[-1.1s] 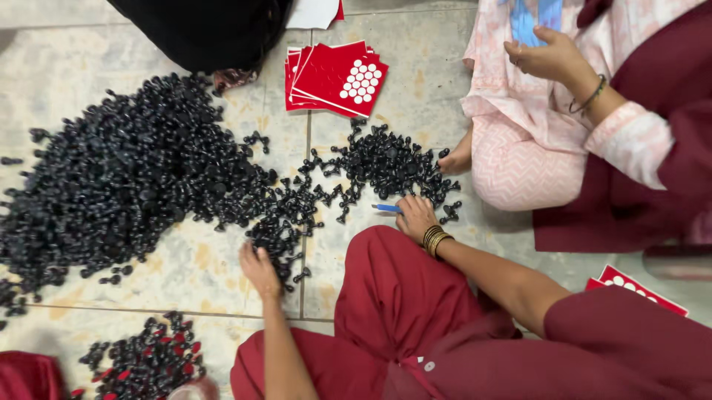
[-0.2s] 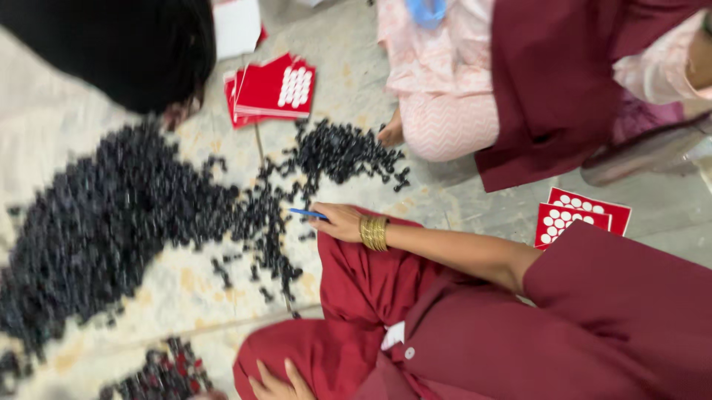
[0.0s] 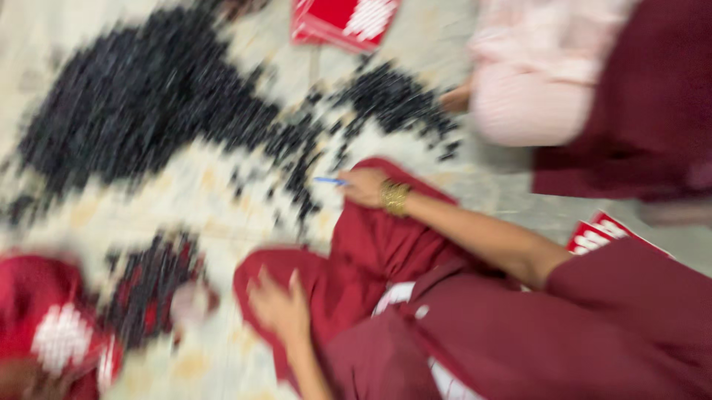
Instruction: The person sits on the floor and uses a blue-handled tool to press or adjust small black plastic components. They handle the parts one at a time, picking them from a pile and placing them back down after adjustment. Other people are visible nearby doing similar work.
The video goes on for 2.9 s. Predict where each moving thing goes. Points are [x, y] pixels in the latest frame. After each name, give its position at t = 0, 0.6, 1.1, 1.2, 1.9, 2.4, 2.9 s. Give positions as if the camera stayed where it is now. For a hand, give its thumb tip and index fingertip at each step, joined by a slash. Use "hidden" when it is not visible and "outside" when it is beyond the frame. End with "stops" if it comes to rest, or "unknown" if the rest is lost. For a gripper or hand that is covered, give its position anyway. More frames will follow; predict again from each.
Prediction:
blue-handled tool: [329, 180] [334, 176] [321, 170] [323, 170] [324, 160] [332, 174] [336, 199]
handful of small black plastic parts: hidden hidden hidden hidden hidden [288, 150] [268, 198]
left hand: [295, 275]/[260, 271] [244, 187]/[203, 179] [255, 132]/[225, 124] [269, 132]/[237, 125] [251, 94]/[220, 88] [289, 153]/[276, 136] [271, 200]/[263, 189]
right hand: [339, 190]/[339, 182] [340, 178]/[345, 175] [331, 170]/[334, 166] [332, 170]/[335, 166] [334, 162]/[336, 157] [339, 176]/[342, 171] [347, 205]/[352, 199]

